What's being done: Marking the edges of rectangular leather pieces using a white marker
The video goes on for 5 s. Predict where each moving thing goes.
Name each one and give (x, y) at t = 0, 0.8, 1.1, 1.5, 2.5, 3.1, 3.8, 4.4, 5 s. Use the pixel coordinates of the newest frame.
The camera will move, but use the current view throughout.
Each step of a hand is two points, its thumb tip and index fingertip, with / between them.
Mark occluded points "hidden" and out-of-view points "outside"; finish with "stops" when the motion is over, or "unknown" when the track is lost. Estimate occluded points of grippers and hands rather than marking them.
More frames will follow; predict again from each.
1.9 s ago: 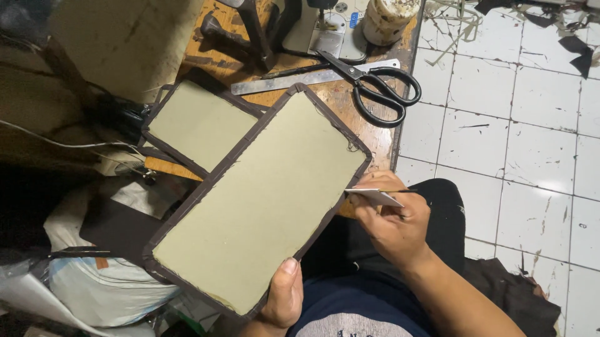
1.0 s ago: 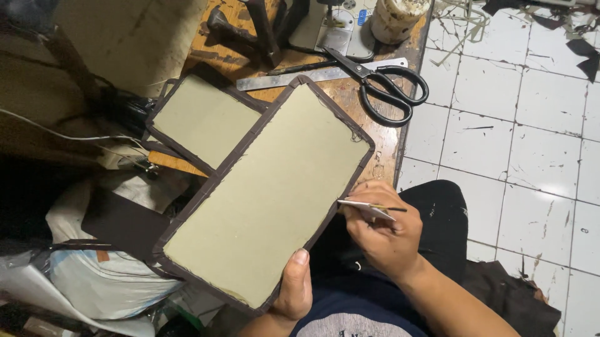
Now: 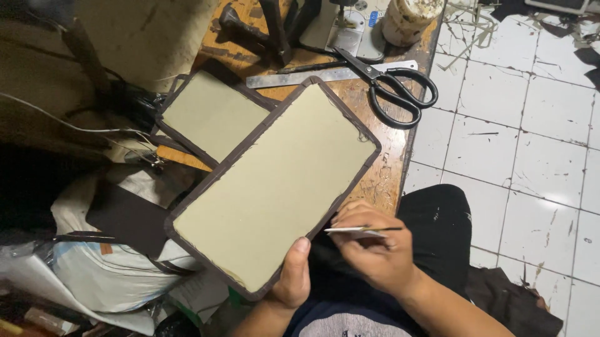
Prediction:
beige rectangular leather panel with brown edging: (274, 188) (228, 136) (229, 137) (228, 135) (212, 126) stops
beige rectangular leather panel with brown edging: (129, 218) (129, 218) (129, 218) (129, 218) (124, 216) (62, 271) (165, 190) (296, 192) (295, 191)
flat white marker card with thin stick: (358, 231) (392, 182) (388, 185) (391, 187) (390, 181) (402, 181) (407, 197) (426, 181) (411, 184)
left hand: (302, 241)/(292, 215) (188, 149)/(143, 143) (273, 195)/(219, 160) (276, 195)/(224, 158) (168, 239)/(137, 245) (95, 292)/(109, 290) (189, 278)/(183, 254) (270, 271)/(244, 232) (270, 273)/(243, 236)
right hand: (332, 235)/(333, 230) (372, 184)/(375, 186) (369, 188)/(370, 188) (374, 189)/(373, 187) (368, 178)/(372, 180) (378, 178)/(379, 177) (385, 203)/(388, 198) (398, 181)/(399, 177) (386, 181)/(388, 180)

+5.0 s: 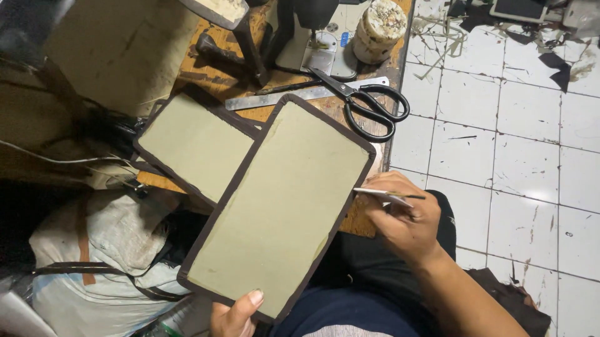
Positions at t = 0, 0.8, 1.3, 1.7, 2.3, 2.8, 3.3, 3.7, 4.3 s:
beige rectangular leather panel with brown edging: (278, 208) (276, 201) (275, 191) (272, 182) (271, 176) (267, 166) (262, 161) (264, 158) (292, 180)
flat white marker card with thin stick: (384, 196) (363, 218) (347, 240) (345, 238) (335, 255) (327, 266) (333, 256) (329, 268) (369, 219)
left hand: (257, 291)/(229, 255) (260, 289)/(241, 248) (265, 276)/(243, 240) (267, 267)/(253, 230) (273, 260)/(261, 223) (278, 247)/(267, 215) (280, 240)/(266, 205) (283, 234)/(271, 205) (267, 256)/(262, 224)
right hand: (362, 195)/(363, 194) (342, 217)/(346, 212) (326, 240)/(328, 233) (324, 237)/(328, 233) (318, 255)/(317, 251) (311, 270)/(308, 260) (314, 256)/(315, 252) (312, 271)/(310, 257) (349, 226)/(351, 223)

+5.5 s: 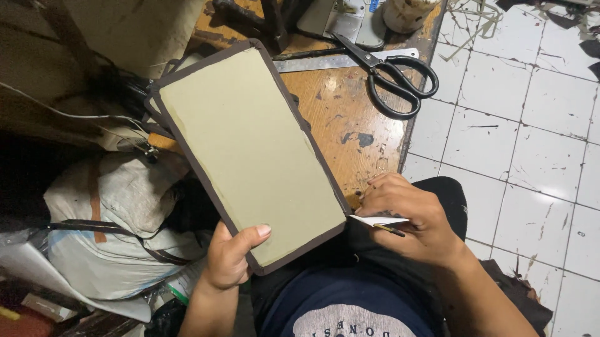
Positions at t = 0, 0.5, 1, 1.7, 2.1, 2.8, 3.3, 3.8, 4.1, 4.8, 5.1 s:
beige rectangular leather panel with brown edging: (252, 155) (252, 156) (242, 150) (237, 150) (236, 151) (231, 145) (230, 142) (231, 140) (232, 141) (265, 202) (246, 194)
flat white marker card with thin stick: (379, 221) (376, 219) (378, 207) (388, 203) (371, 212) (359, 225) (345, 241) (353, 229) (354, 236) (411, 186) (419, 183)
left hand: (262, 229)/(263, 197) (267, 229)/(263, 197) (267, 224)/(259, 192) (275, 224)/(264, 189) (283, 222)/(266, 188) (290, 217)/(272, 183) (294, 208)/(279, 180) (299, 201)/(281, 175) (302, 200)/(283, 175) (301, 257)/(298, 248) (290, 225)/(308, 229)
right hand: (368, 221)/(362, 217) (362, 220)/(360, 215) (359, 206)/(361, 205) (363, 200)/(370, 198) (351, 206)/(356, 201) (339, 222)/(340, 218) (326, 237)/(326, 230) (333, 226)/(334, 224) (332, 238)/(333, 231) (385, 192)/(388, 187) (392, 180)/(392, 179)

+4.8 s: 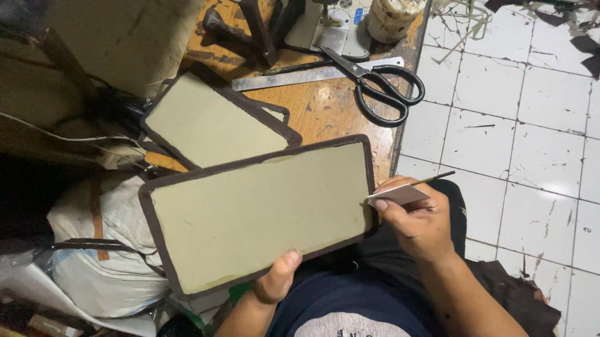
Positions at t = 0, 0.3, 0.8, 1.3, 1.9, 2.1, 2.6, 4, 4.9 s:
beige rectangular leather panel with brown edging: (261, 215) (240, 208) (231, 211) (232, 217) (232, 221) (233, 223) (237, 226) (314, 181) (299, 176)
flat white marker card with thin stick: (401, 194) (408, 191) (383, 208) (379, 214) (380, 207) (380, 206) (373, 207) (428, 158) (398, 181)
left hand: (300, 268)/(296, 259) (285, 237)/(303, 241) (282, 239)/(295, 236) (289, 239)/(307, 236) (294, 238)/(307, 231) (296, 238)/(314, 231) (302, 238)/(322, 230) (269, 269)/(276, 229) (273, 255)/(254, 213)
right hand: (376, 201)/(380, 196) (383, 189)/(382, 188) (357, 205)/(365, 205) (358, 207)/(363, 204) (358, 204)/(364, 198) (357, 206)/(364, 195) (351, 211)/(357, 199) (404, 163)/(412, 156) (375, 181)/(378, 179)

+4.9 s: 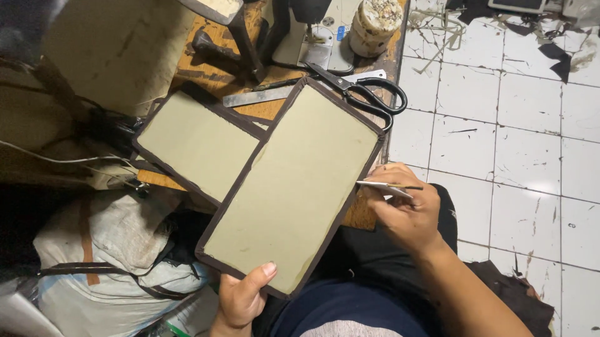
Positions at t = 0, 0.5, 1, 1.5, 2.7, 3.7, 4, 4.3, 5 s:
beige rectangular leather panel with brown edging: (292, 187) (291, 184) (291, 174) (288, 165) (271, 144) (298, 210) (257, 184) (237, 181) (226, 176)
flat white marker card with thin stick: (386, 187) (378, 196) (366, 210) (350, 234) (331, 259) (365, 216) (396, 198) (380, 219) (366, 222)
left hand: (269, 266)/(249, 226) (270, 265)/(252, 227) (275, 257)/(257, 222) (280, 249)/(260, 212) (283, 230)/(266, 206) (292, 264)/(295, 232) (277, 247)/(274, 218) (265, 243)/(255, 212) (274, 240)/(258, 209)
right hand: (365, 188)/(368, 186) (357, 199)/(361, 193) (342, 211)/(348, 204) (329, 229)/(331, 229) (312, 258)/(312, 252) (350, 226)/(347, 223) (372, 203)/(372, 200) (359, 220)/(358, 219) (345, 221)/(349, 217)

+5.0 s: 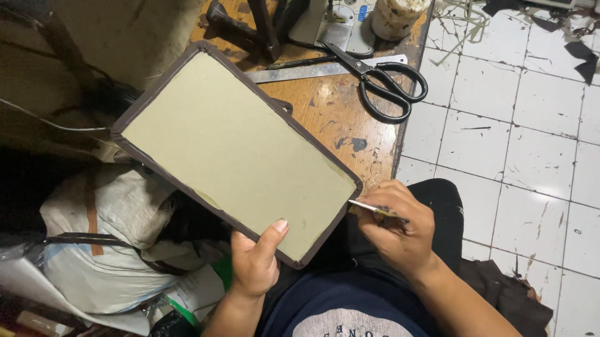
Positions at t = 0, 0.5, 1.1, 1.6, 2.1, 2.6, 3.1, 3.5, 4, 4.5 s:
beige rectangular leather panel with brown edging: (236, 154) (231, 150) (220, 144) (212, 143) (205, 147) (225, 183) (230, 203) (232, 206) (231, 211) (234, 210)
flat white marker card with thin stick: (378, 211) (365, 215) (352, 223) (340, 245) (342, 241) (369, 205) (399, 195) (385, 199) (383, 196) (365, 210)
left hand: (281, 224)/(267, 191) (284, 219)/(271, 189) (285, 212)/(268, 183) (285, 205)/(264, 179) (285, 205)/(261, 183) (288, 226)/(272, 194) (280, 228)/(278, 207) (285, 232)/(281, 211) (293, 231)/(300, 216) (298, 227)/(304, 216)
right hand: (356, 209)/(361, 205) (345, 214)/(349, 209) (333, 220)/(334, 219) (322, 245)/(322, 234) (323, 236)/(326, 233) (347, 212)/(347, 207) (369, 197)/(374, 191) (360, 194)/(366, 190) (361, 195)/(361, 191) (341, 203)/(345, 202)

